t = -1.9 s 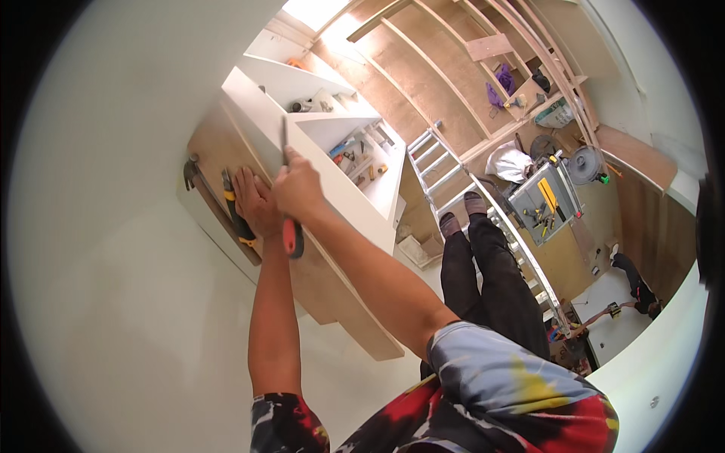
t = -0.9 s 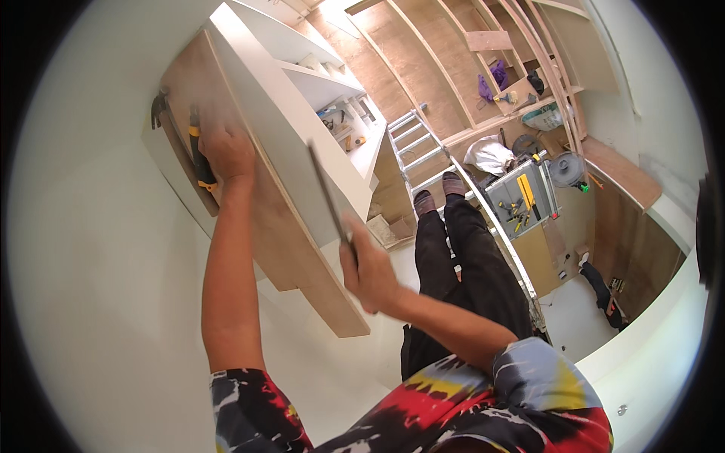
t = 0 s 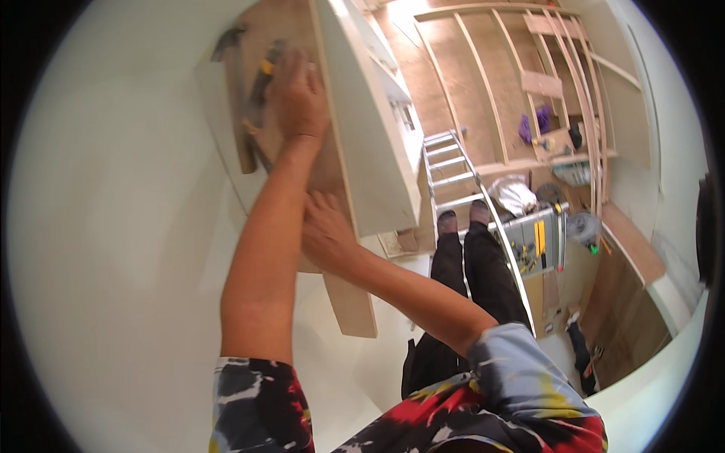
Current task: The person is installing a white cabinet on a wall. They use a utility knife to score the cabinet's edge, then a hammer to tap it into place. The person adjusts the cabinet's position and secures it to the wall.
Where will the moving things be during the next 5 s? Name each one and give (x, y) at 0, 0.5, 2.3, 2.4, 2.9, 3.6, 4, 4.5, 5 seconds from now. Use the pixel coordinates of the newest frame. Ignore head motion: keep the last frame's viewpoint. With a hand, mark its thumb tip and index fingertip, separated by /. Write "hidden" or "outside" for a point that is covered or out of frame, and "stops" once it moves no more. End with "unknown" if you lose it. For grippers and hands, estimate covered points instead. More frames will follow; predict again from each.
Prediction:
yellow and black utility knife: (261, 88) (267, 63) (382, 29) (391, 48) outside outside (390, 83) (420, 159) (380, 67)
left hand: (311, 66)/(301, 53) (319, 71)/(314, 58) (330, 73)/(306, 54) (331, 72)/(306, 53) (327, 69)/(301, 52) (320, 72)/(294, 54) (317, 70)/(294, 54) (317, 66)/(295, 51) (311, 68)/(286, 51)
right hand: (295, 224)/(288, 213) (248, 108)/(247, 93) (344, 23)/(338, 19) (357, 45)/(349, 43) outside (327, 10)/(324, 11) (361, 80)/(353, 76) (388, 146)/(380, 147) (348, 68)/(345, 66)

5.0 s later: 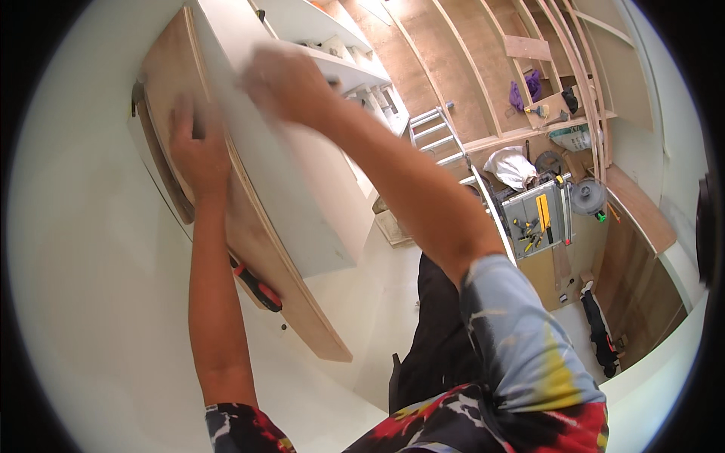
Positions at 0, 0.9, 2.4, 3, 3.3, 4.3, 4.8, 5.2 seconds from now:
yellow and black utility knife: (289, 82) (363, 234) (264, 22) (383, 247) (332, 132) (351, 300) (371, 312) (343, 174)
left hand: (214, 107)/(190, 95) (217, 105)/(191, 94) (236, 105)/(206, 92) (235, 99)/(207, 86) (223, 96)/(198, 85) (217, 100)/(192, 92) stops
right hand: (250, 96)/(248, 94) (331, 223)/(319, 218) (239, 46)/(236, 41) (355, 236)/(337, 231) (298, 152)/(288, 150) (341, 298)/(353, 242) (341, 298)/(365, 259) (322, 169)/(315, 165)

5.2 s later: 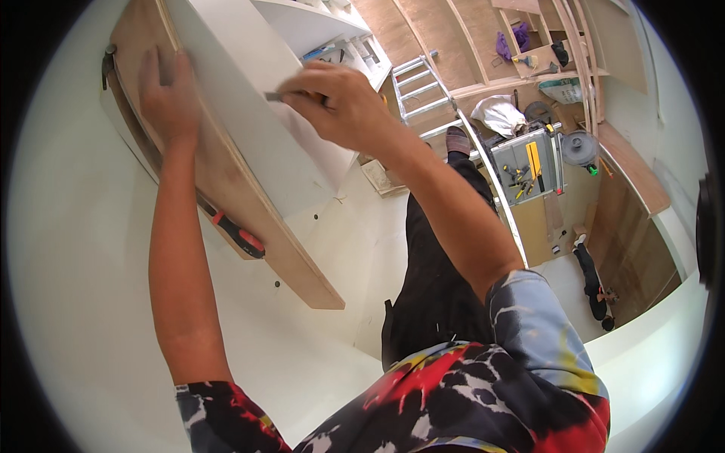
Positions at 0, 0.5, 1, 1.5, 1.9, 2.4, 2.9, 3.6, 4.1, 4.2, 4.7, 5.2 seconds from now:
yellow and black utility knife: (317, 100) (316, 88) (374, 231) (370, 206) (308, 199) (272, 202) (291, 216) (308, 193) (308, 192) (308, 192) (312, 184) (309, 186)
right hand: (295, 97)/(288, 94) (276, 105)/(268, 104) (368, 199)/(369, 182) (348, 191)/(357, 153) (304, 199)/(302, 158) (271, 206)/(274, 154) (285, 215)/(299, 168) (298, 195)/(314, 189) (304, 199)/(316, 192) (305, 200)/(316, 191) (304, 188)/(318, 183) (308, 191)/(315, 180)

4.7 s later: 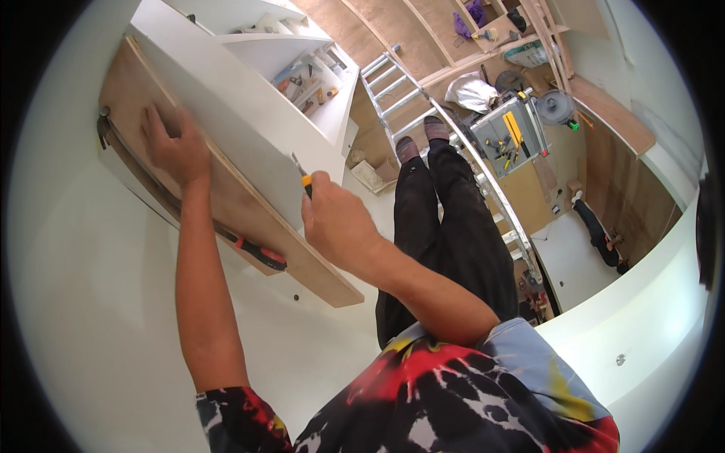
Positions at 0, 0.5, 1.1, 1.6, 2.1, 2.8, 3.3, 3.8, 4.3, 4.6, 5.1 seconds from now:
yellow and black utility knife: (315, 198) (312, 200) (316, 206) (319, 205) (324, 207) (364, 211) (335, 216) (325, 217) stops
right hand: (309, 202)/(319, 196) (312, 204)/(315, 195) (318, 207)/(321, 197) (322, 206)/(325, 198) (327, 214)/(330, 203) (351, 209)/(358, 193) (325, 222)/(334, 197) (328, 220)/(334, 213) (328, 221)/(331, 210) stops

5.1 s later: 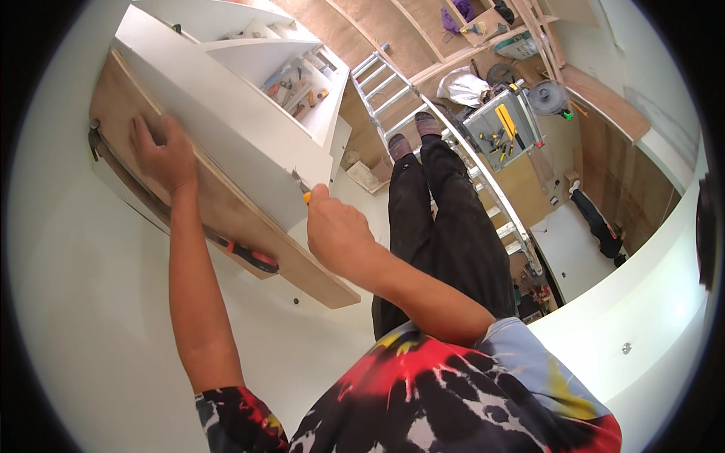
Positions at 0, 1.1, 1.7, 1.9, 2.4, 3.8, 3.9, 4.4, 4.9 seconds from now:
yellow and black utility knife: (317, 213) (330, 194) (271, 97) (248, 90) (294, 121) (352, 179) (342, 169) (364, 181) (321, 140)
right hand: (323, 221)/(324, 209) (292, 201)/(298, 165) (244, 110)/(242, 106) (224, 105)/(220, 101) (264, 154)/(258, 154) (314, 192)/(305, 192) (311, 183)/(302, 182) (325, 196)/(317, 198) (292, 174)/(285, 175)

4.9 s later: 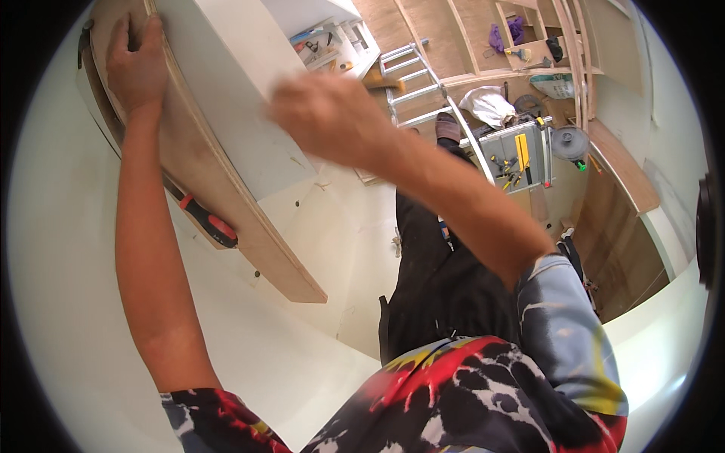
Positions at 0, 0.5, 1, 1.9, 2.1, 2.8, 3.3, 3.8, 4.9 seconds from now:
yellow and black utility knife: (340, 93) (321, 59) (310, 53) (388, 160) (324, 75) (308, 50) (335, 100) (363, 157) (390, 313)
right hand: (287, 126)/(278, 124) (276, 92)/(268, 93) (262, 79)/(252, 80) (319, 186)/(316, 178) (276, 112)/(271, 111) (245, 93)/(243, 89) (284, 124)/(284, 124) (336, 164)/(341, 158) (365, 308)/(370, 289)

